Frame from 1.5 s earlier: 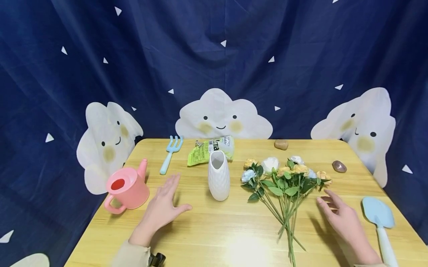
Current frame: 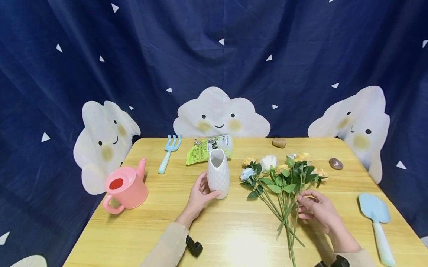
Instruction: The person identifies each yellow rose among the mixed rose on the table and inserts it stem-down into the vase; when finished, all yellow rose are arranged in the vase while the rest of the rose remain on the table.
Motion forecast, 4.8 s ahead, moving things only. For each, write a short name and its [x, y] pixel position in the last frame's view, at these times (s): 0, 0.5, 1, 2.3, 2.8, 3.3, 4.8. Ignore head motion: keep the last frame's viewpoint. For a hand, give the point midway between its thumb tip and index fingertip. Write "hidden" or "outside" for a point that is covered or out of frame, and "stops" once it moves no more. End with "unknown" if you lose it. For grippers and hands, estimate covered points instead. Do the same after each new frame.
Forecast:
yellow rose: [302, 158] [294, 132] [270, 102] [212, 95] [202, 113] [214, 156] [214, 156]
right hand: [297, 198] [287, 175] [259, 145] [217, 140] [214, 147] [228, 154] [296, 195]

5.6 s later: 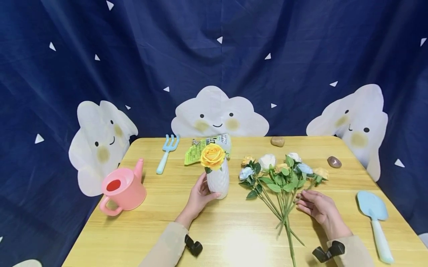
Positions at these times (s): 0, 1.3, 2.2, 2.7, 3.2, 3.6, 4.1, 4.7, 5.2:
yellow rose: [321, 174] [292, 102] [267, 52] [217, 77] [202, 100] [202, 143] stops
right hand: [301, 192] [273, 136] [241, 94] [216, 117] [208, 133] [212, 141] [232, 145] [257, 164] [285, 182]

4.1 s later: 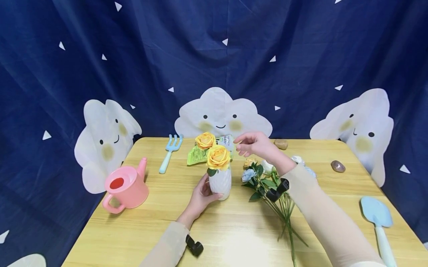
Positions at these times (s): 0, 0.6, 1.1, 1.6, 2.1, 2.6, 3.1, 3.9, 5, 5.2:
yellow rose: [284, 171] [284, 171] [284, 171] [284, 171] [284, 171] [284, 171] [286, 172] [288, 172] [291, 147] [291, 137]
right hand: [234, 146] [260, 166] [287, 184] [294, 198] [293, 197] [289, 199] [289, 201] [291, 203] [288, 177] [287, 168]

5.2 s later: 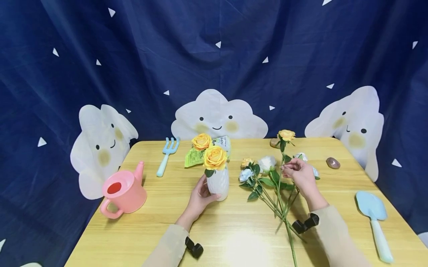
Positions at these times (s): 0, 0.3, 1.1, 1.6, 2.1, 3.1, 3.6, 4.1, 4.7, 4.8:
yellow rose: [286, 136] [281, 124] [252, 71] [250, 54] [220, 88] [209, 129] stops
right hand: [283, 166] [278, 155] [247, 113] [237, 98] [221, 127] [231, 152] [251, 166] [265, 182] [265, 194] [264, 194]

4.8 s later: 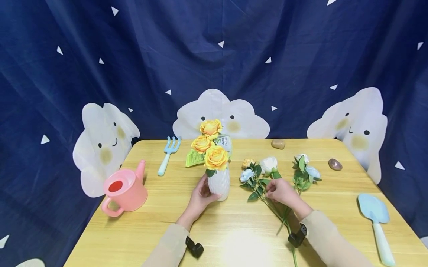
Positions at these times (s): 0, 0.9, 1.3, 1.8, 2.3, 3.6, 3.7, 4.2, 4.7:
yellow rose: [248, 163] [249, 158] [252, 142] [251, 122] [270, 90] [247, 95] [247, 99] [245, 110] [232, 128]
right hand: [266, 195] [265, 188] [265, 175] [260, 159] [252, 136] [228, 140] [228, 143] [227, 152] [232, 163]

